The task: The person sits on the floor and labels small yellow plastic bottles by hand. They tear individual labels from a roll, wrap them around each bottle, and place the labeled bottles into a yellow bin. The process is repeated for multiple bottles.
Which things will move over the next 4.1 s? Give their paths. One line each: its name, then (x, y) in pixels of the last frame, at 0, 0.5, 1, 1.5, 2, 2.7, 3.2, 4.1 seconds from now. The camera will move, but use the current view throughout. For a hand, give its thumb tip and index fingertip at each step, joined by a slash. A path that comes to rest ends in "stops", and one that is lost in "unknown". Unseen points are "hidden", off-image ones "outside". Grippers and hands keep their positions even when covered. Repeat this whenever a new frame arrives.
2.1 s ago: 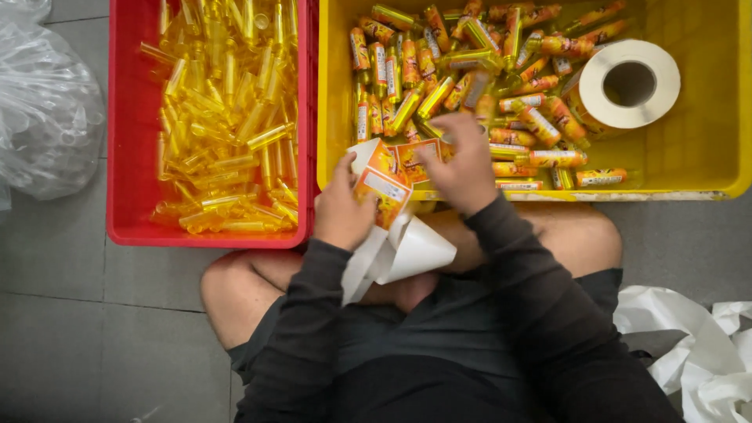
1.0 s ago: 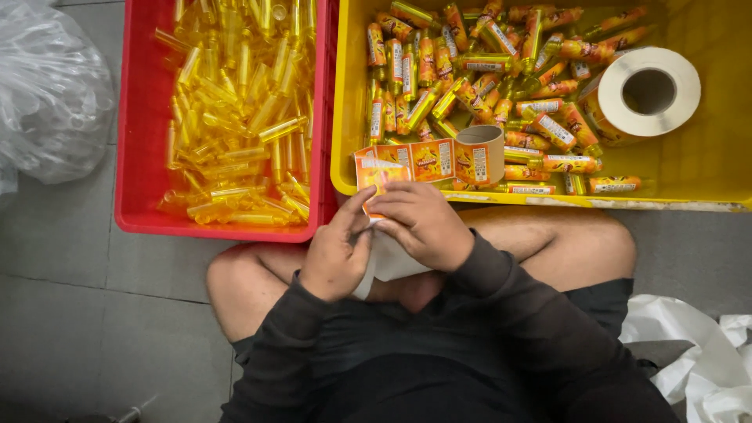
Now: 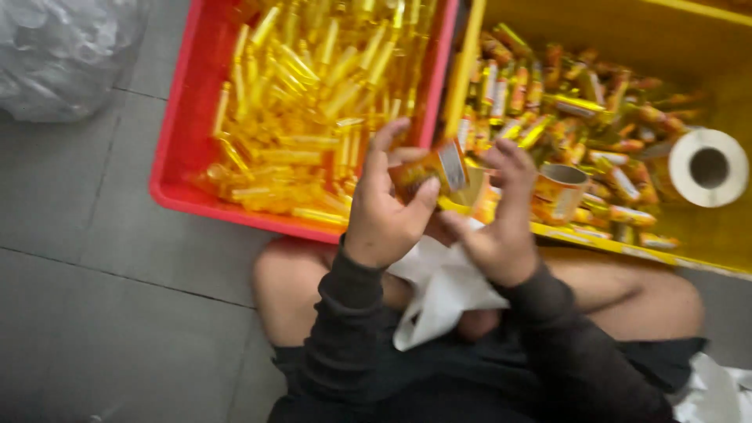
orange printed label: (430, 173) (403, 173) (481, 177) (632, 194) (650, 234) (595, 233) (599, 240) (601, 242)
small yellow plastic bottle: hidden (268, 165) (277, 160) (423, 169) (550, 194) (558, 208) (565, 217) (580, 222)
left hand: (436, 188)/(404, 122) (296, 157)/(262, 145) (281, 164)/(266, 159) (421, 205)/(409, 162) (538, 213)/(533, 167) (543, 220)/(540, 167) (552, 227)/(545, 173) (577, 238)/(564, 178)
right hand: (433, 218)/(476, 156) (418, 171)/(418, 171) (493, 191)/(502, 192) (646, 209)/(662, 188) (640, 239)/(661, 225) (602, 234)/(601, 213) (596, 236)/(598, 222) (592, 238)/(596, 227)

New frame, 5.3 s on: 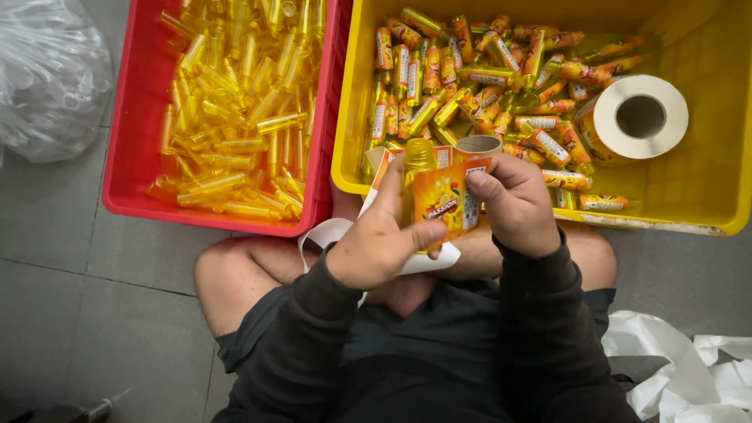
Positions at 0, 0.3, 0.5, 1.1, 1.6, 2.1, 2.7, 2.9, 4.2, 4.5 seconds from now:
orange label strip with white backing and cardboard core: (429, 255) (429, 255) (429, 255) (429, 255) (429, 255) (429, 255) (429, 255) (429, 255) (401, 199) (405, 200)
orange printed label: (449, 201) (445, 202) (441, 202) (440, 193) (435, 195) (433, 207) (416, 182) (413, 189) (494, 116) (512, 121)
small yellow plastic bottle: (419, 190) (419, 195) (416, 191) (415, 188) (416, 195) (427, 206) (409, 182) (404, 183) (494, 114) (514, 120)
orange printed label: (385, 176) (385, 176) (385, 176) (385, 176) (385, 176) (385, 176) hidden hidden (398, 180) (402, 190)
left hand: (436, 227)/(421, 150) (429, 217)/(422, 160) (422, 205)/(418, 155) (429, 226)/(412, 149) (430, 226)/(413, 142) (430, 238)/(437, 181) (424, 208)/(418, 163) (414, 201)/(408, 164) (393, 199)/(369, 161) (386, 210)/(377, 159)
right hand: (471, 177)/(464, 189) (469, 183)/(464, 195) (463, 185)/(462, 198) (458, 183)/(454, 183) (450, 189)/(453, 156) (451, 203)/(459, 147) (420, 200)/(441, 154) (411, 206)/(426, 165) (465, 146)/(496, 110) (391, 208)/(394, 188)

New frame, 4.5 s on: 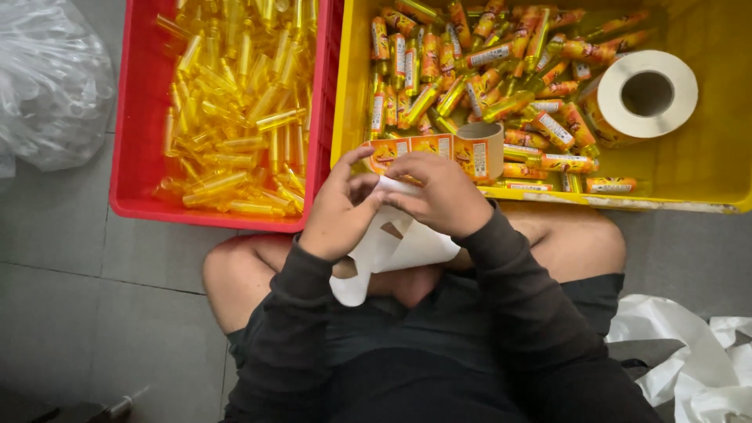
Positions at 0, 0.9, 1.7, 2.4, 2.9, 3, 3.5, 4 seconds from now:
orange label strip with white backing and cardboard core: (399, 188) (367, 196) (384, 186) stops
orange printed label: (397, 179) (354, 189) (233, 213) (380, 182) (458, 114) (446, 113) (451, 111) (441, 119)
small yellow plastic bottle: hidden hidden hidden (229, 176) (256, 153) (274, 135) (302, 98) (301, 84)
red plastic bin: (223, 96) (223, 96) (223, 96) (223, 96) (223, 96) (223, 96) (220, 71) (214, 86)
left hand: (381, 199)/(371, 148) (352, 238)/(360, 196) (242, 251)/(214, 205) (254, 187)/(241, 175) (267, 155)/(245, 142) (289, 138)/(256, 125) (334, 99)/(291, 86) (328, 69)/(290, 67)
right hand: (386, 197)/(389, 177) (380, 212)/(374, 209) (251, 266)/(253, 196) (384, 210)/(389, 191) (442, 163)/(462, 109) (444, 157)/(456, 117) (449, 177)/(456, 118) (446, 187)/(452, 126)

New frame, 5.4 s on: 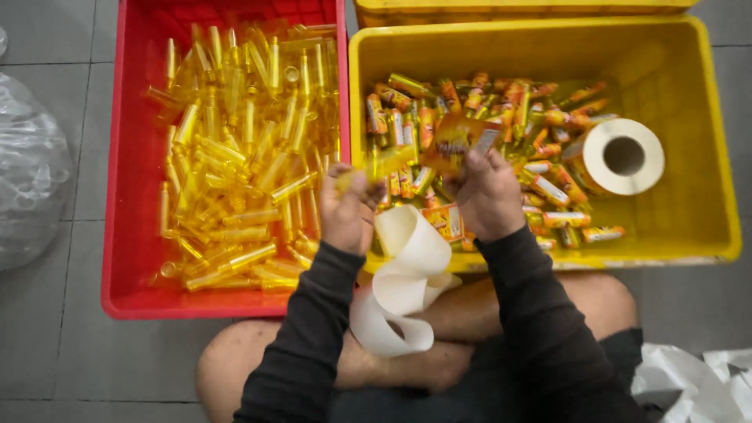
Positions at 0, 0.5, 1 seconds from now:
orange printed label: (461, 143) (442, 169) (448, 188)
small yellow plastic bottle: (376, 168) (394, 162) (390, 179)
left hand: (358, 174)/(346, 169) (378, 175)/(378, 172) (387, 187)/(388, 170)
right hand: (474, 155)/(472, 152) (448, 178)/(449, 162) (443, 202)/(446, 172)

